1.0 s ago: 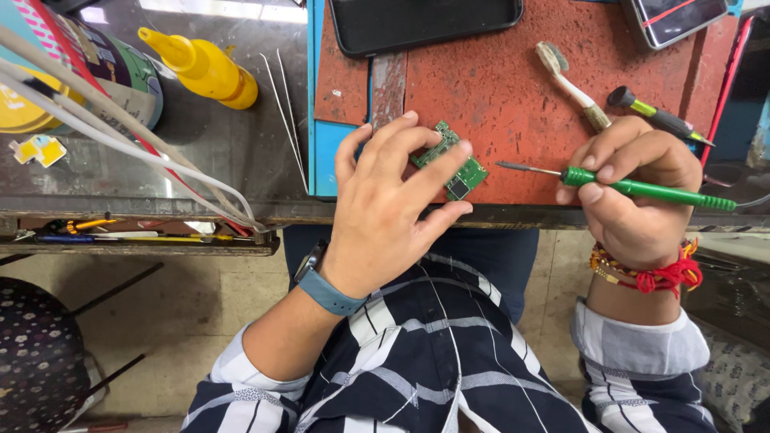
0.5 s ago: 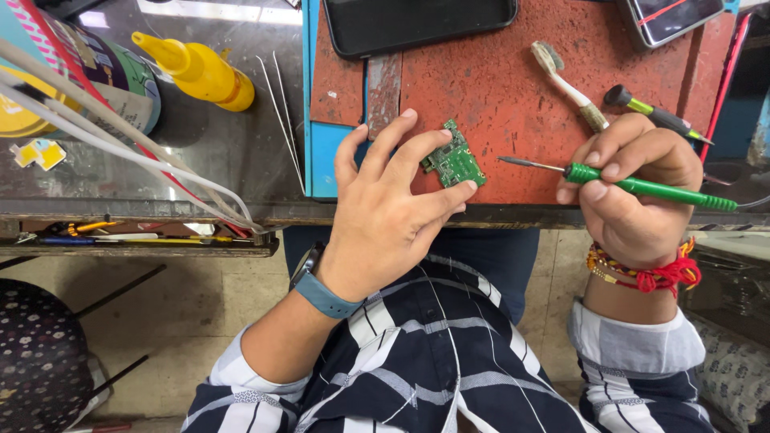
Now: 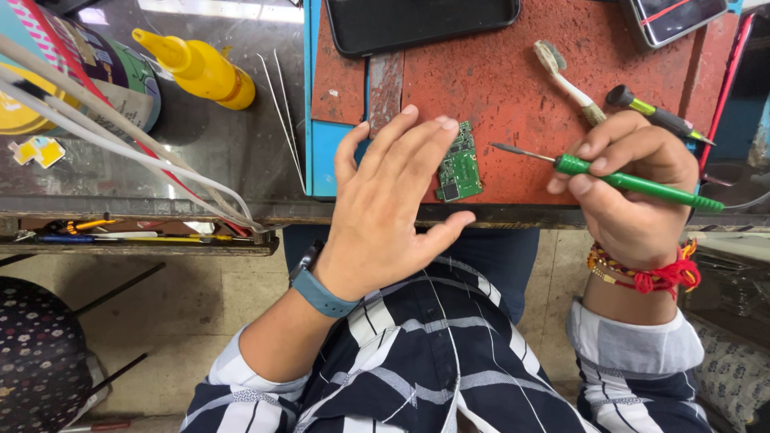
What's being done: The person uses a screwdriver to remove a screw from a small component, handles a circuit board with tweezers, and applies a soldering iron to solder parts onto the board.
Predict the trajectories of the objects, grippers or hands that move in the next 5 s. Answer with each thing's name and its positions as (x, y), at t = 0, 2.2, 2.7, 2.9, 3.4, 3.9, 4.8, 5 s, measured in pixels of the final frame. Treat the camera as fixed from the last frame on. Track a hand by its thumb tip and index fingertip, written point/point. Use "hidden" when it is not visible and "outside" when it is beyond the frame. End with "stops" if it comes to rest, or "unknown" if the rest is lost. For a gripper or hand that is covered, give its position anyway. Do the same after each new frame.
green-handled soldering iron: (608, 177) (595, 194) (593, 192) (587, 191) (588, 192) (587, 192) (604, 188) (590, 193)
right hand: (581, 178)/(603, 167) (557, 187)/(576, 187) (555, 184)/(574, 188) (551, 186)/(571, 189) (550, 188)/(570, 189) (551, 187)/(571, 188) (573, 183)/(593, 180) (556, 190)/(576, 187)

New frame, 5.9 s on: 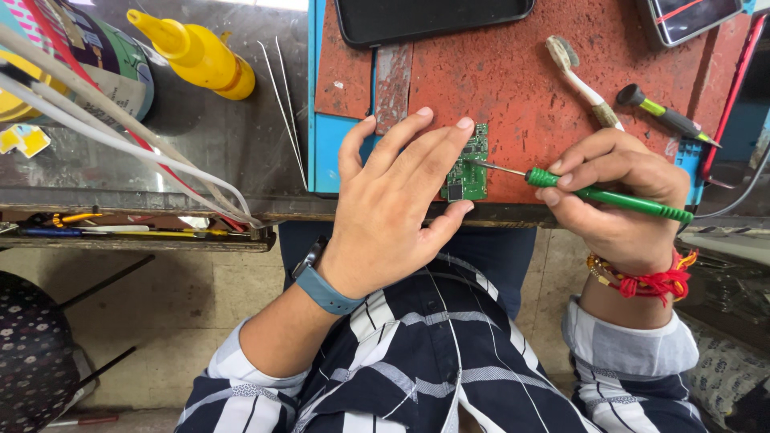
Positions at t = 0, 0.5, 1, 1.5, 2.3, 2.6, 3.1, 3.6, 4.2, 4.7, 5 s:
green-handled soldering iron: (582, 189) (584, 188) (583, 188) (584, 193) (621, 175) (627, 174) (626, 181) (621, 199) (609, 201) stops
right hand: (547, 189)/(566, 187) (551, 189)/(570, 185) (549, 190)/(568, 187) (550, 192)/(567, 191) (604, 177)/(622, 168) (610, 176)/(629, 167) (600, 182)/(622, 171) (585, 196)/(609, 195) (569, 199)/(594, 201) stops

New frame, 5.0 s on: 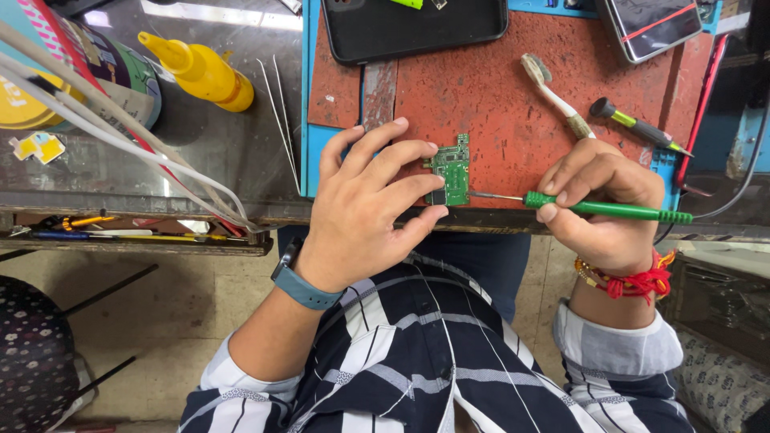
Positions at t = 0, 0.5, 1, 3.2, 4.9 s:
small green circuit board: (450, 170) (451, 168) (425, 173) (437, 183) hidden
right hand: (542, 204)/(567, 207) (551, 200)/(573, 201) (563, 201)/(586, 203) (535, 205)/(562, 206) (535, 203)/(562, 204)

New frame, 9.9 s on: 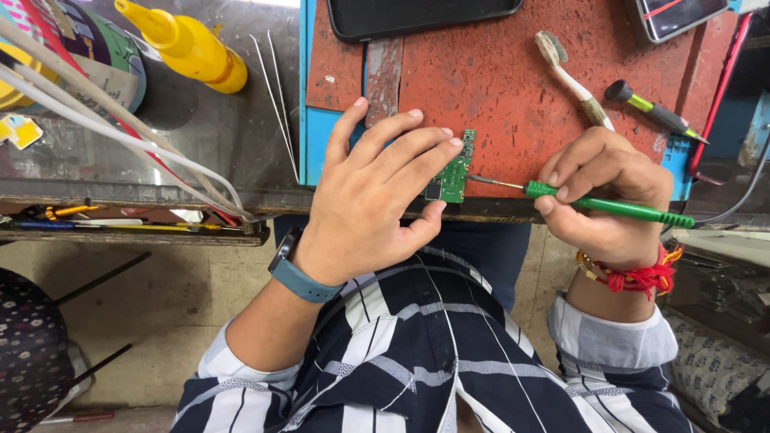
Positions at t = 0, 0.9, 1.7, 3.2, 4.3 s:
green-handled soldering iron: (580, 200) (507, 93) (495, 102) (579, 203) (578, 202)
right hand: (540, 198)/(567, 198) (508, 106)/(525, 93) (502, 115)/(513, 100) (547, 203)/(573, 201) (547, 202)/(573, 200)

